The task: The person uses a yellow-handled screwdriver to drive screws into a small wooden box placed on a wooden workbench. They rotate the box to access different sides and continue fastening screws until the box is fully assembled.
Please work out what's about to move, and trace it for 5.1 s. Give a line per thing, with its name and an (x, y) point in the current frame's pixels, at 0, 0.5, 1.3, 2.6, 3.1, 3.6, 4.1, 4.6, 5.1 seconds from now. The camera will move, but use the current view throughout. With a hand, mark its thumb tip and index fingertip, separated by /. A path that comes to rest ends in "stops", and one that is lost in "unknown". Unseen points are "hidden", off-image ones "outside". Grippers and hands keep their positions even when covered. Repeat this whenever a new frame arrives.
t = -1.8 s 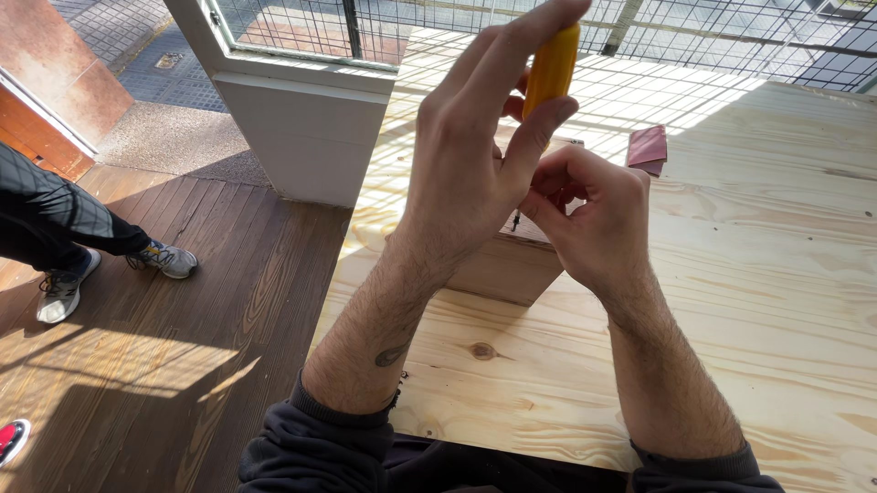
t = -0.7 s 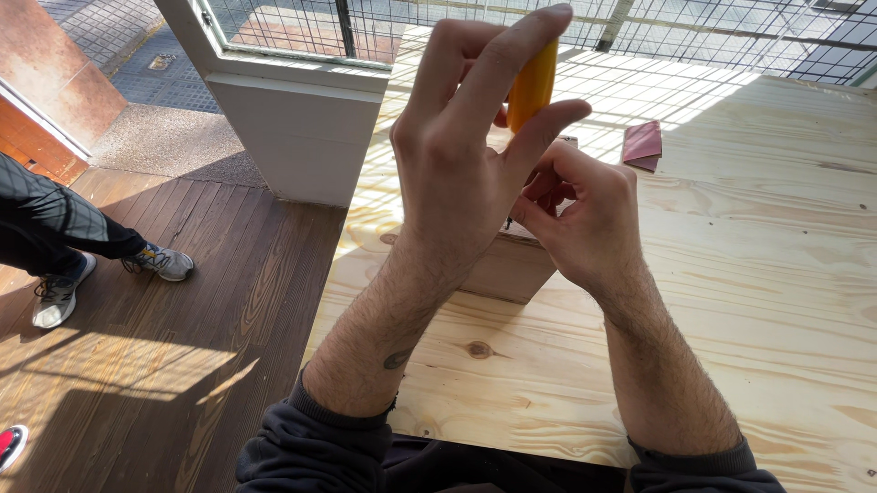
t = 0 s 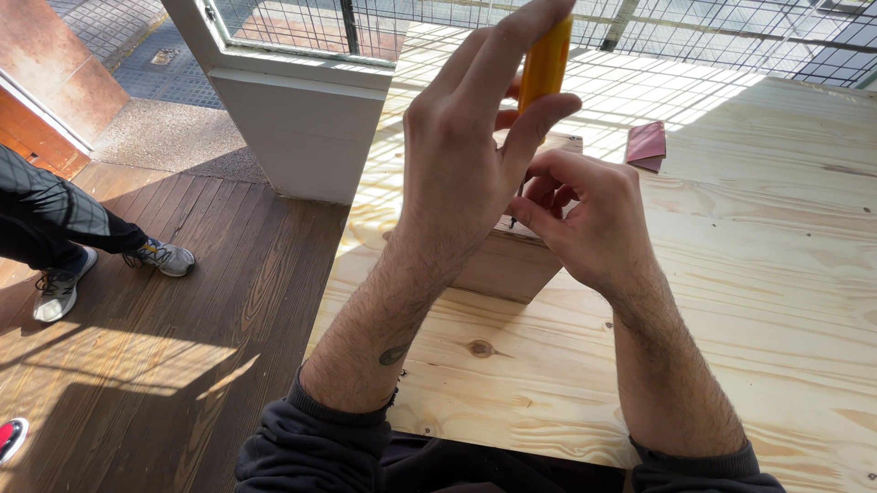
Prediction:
yellow-handled screwdriver: (541, 90) (557, 108) (543, 93) (584, 99) (555, 121) (561, 104) (566, 88) (547, 139) hidden
left hand: (576, 86)/(558, 9) (567, 117)/(594, 35) (577, 81)/(571, 31) outside/(605, 78) (608, 2)/(540, 108) outside/(575, 64) outside/(613, 52) outside/(580, 66) (613, 1)/(617, 59)
right hand: (506, 204)/(513, 187) (510, 186)/(529, 192) (534, 160)/(564, 113) (529, 167)/(530, 126) (523, 170)/(529, 129) (530, 170)/(537, 119) (530, 167)/(530, 134) (531, 171)/(532, 138) (532, 167)/(531, 127)

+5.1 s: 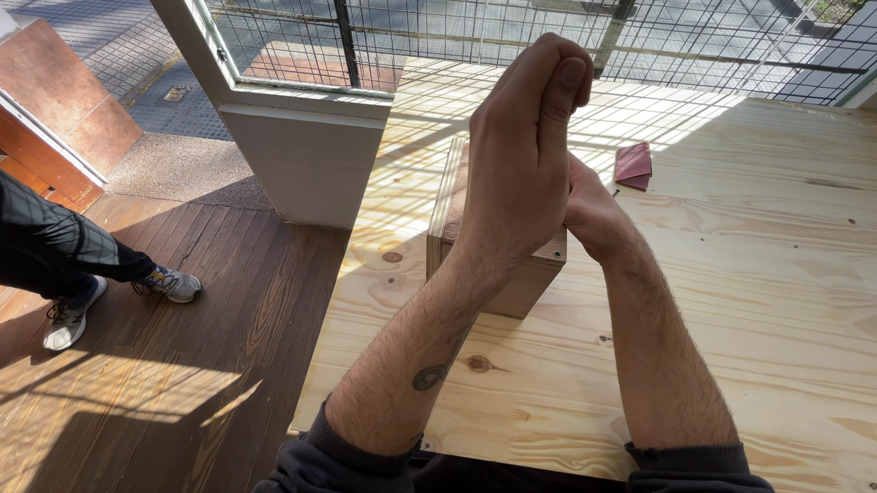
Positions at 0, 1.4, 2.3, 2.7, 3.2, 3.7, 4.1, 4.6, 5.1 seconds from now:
yellow-handled screwdriver: hidden (549, 142) (531, 126) (526, 124) (520, 122) (541, 146) (523, 137) (527, 141) (507, 237)
left hand: (568, 61)/(578, 105) (596, 86)/(592, 107) (564, 50)/(556, 97) (532, 55)/(527, 115) (550, 47)/(543, 92) (551, 48)/(561, 122) (539, 47)/(547, 107) (538, 37)/(547, 116) (551, 50)/(570, 100)
right hand: (521, 193)/(520, 156) (517, 197)/(516, 179) (517, 194)/(516, 161) (520, 195)/(525, 150) (517, 195)/(518, 157) (520, 196)/(520, 165) (517, 195)/(519, 165) (519, 196)/(517, 162) (519, 197)/(526, 150)

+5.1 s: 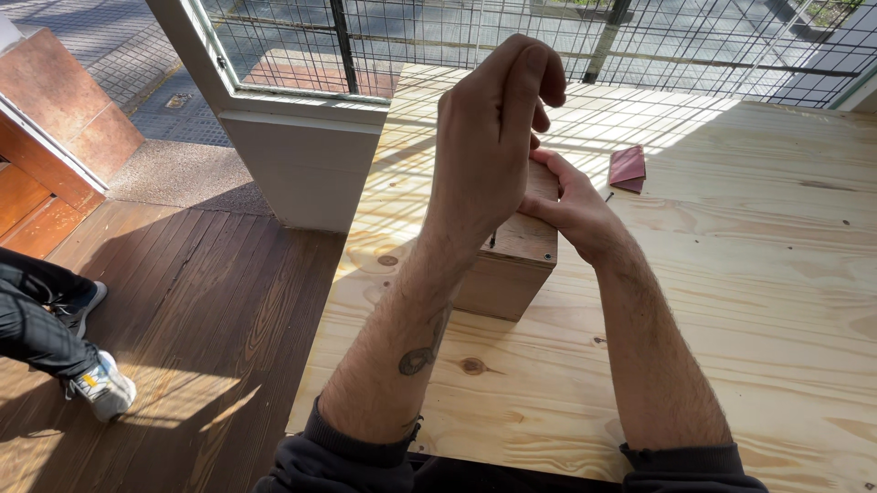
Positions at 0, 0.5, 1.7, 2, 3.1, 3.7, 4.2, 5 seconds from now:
yellow-handled screwdriver: (495, 236) (519, 151) hidden hidden (502, 199) (503, 193) (503, 188) (500, 182)
left hand: (533, 53)/(555, 102) (551, 72)/(540, 133) (496, 71)/(505, 125) (576, 76)/(555, 126) (553, 52)/(532, 126) (515, 61)/(528, 122) (533, 80)/(530, 142) (525, 58)/(514, 129)
right hand: (512, 198)/(519, 152) (511, 199)/(516, 176) (513, 198)/(518, 152) (517, 202)/(517, 174) (510, 197)/(511, 169) (512, 197)/(515, 161) (511, 201)/(514, 174) (509, 198)/(511, 168)

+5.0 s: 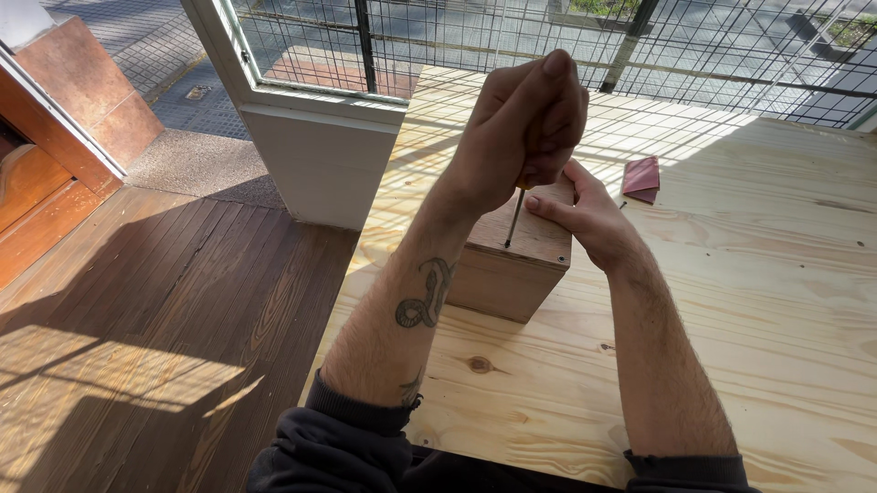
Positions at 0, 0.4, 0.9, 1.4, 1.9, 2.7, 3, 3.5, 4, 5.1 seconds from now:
yellow-handled screwdriver: (525, 178) (528, 179) (531, 179) (522, 181) hidden hidden hidden (521, 183) (521, 202) (526, 190)
left hand: (557, 57)/(540, 128) (597, 65)/(568, 135) (577, 55)/(559, 125) (551, 54)/(534, 124) (539, 77)/(531, 134) (571, 82)/(592, 110) (590, 48)/(559, 120) (549, 57)/(544, 123) (557, 54)/(557, 114) (560, 89)/(540, 146)

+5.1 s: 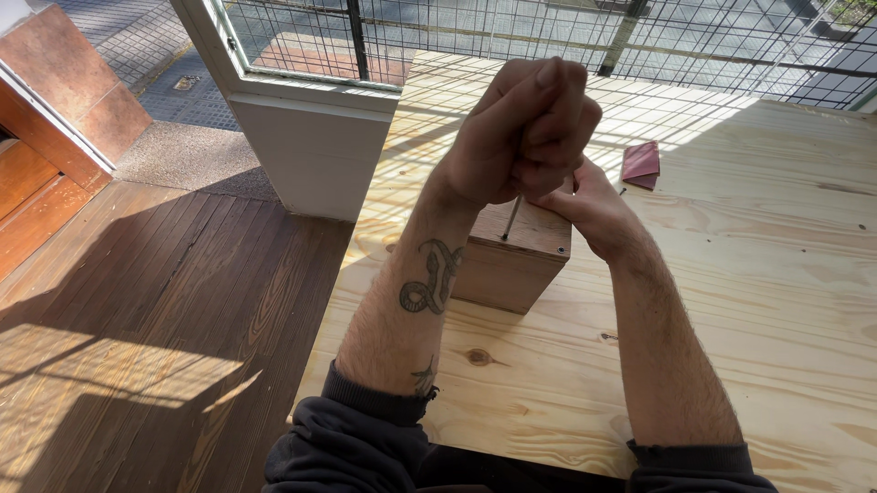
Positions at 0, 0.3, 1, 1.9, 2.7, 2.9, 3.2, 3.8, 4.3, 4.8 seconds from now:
yellow-handled screwdriver: (523, 181) (533, 143) (522, 176) (521, 172) (598, 147) (690, 124) (596, 195) (601, 170) (567, 199) (509, 243)
small black screw: (503, 238) (507, 239) (505, 239) (504, 242) (521, 249) stops
small black screw: hidden hidden hidden hidden hidden hidden hidden hidden (526, 213) (505, 226)
left hand: (558, 73)/(538, 134) (557, 49)/(560, 119) (547, 60)/(537, 122) (541, 50)/(527, 119) (534, 109)/outside (333, 98)/(375, 52) (386, 142)/(426, 135) (470, 152)/(488, 115) (458, 149)/(467, 119) (448, 211)/(458, 180)
right hand: (527, 191)/(532, 164) (527, 189)/(527, 155) (528, 192)/(529, 153) (525, 190)/(526, 154) (588, 173)/(576, 158) (654, 151)/(659, 146) (587, 213)/(590, 202) (587, 177)/(590, 178) (524, 202)/(525, 185) (513, 259)/(485, 225)

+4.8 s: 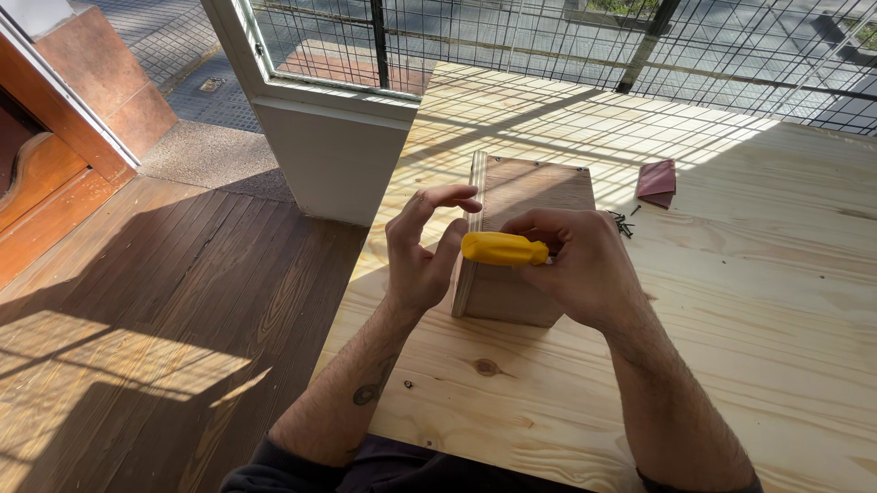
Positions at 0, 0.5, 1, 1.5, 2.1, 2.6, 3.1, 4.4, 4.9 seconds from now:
yellow-handled screwdriver: (521, 251) (520, 223) (582, 127) (549, 137) (537, 138) (526, 146) (524, 136) (534, 133) (525, 133)
small black screw: (518, 234) (496, 246) (496, 245) (497, 244) (496, 244) (497, 248) stops
left hand: (462, 216)/(473, 186) (491, 249)/(487, 196) (496, 248)/(496, 245) (499, 244)/(488, 250) (497, 246)/(489, 251) (489, 160)/(467, 88) (577, 111)/(551, 76) (519, 127)/(565, 76) (560, 111)/(569, 72)
right hand: (524, 267)/(498, 232) (501, 247)/(509, 199) (568, 150)/(567, 131) (528, 162)/(542, 116) (515, 164)/(528, 124) (484, 177)/(529, 136) (489, 210)/(526, 140) (537, 184)/(534, 158) (537, 184)/(532, 158)

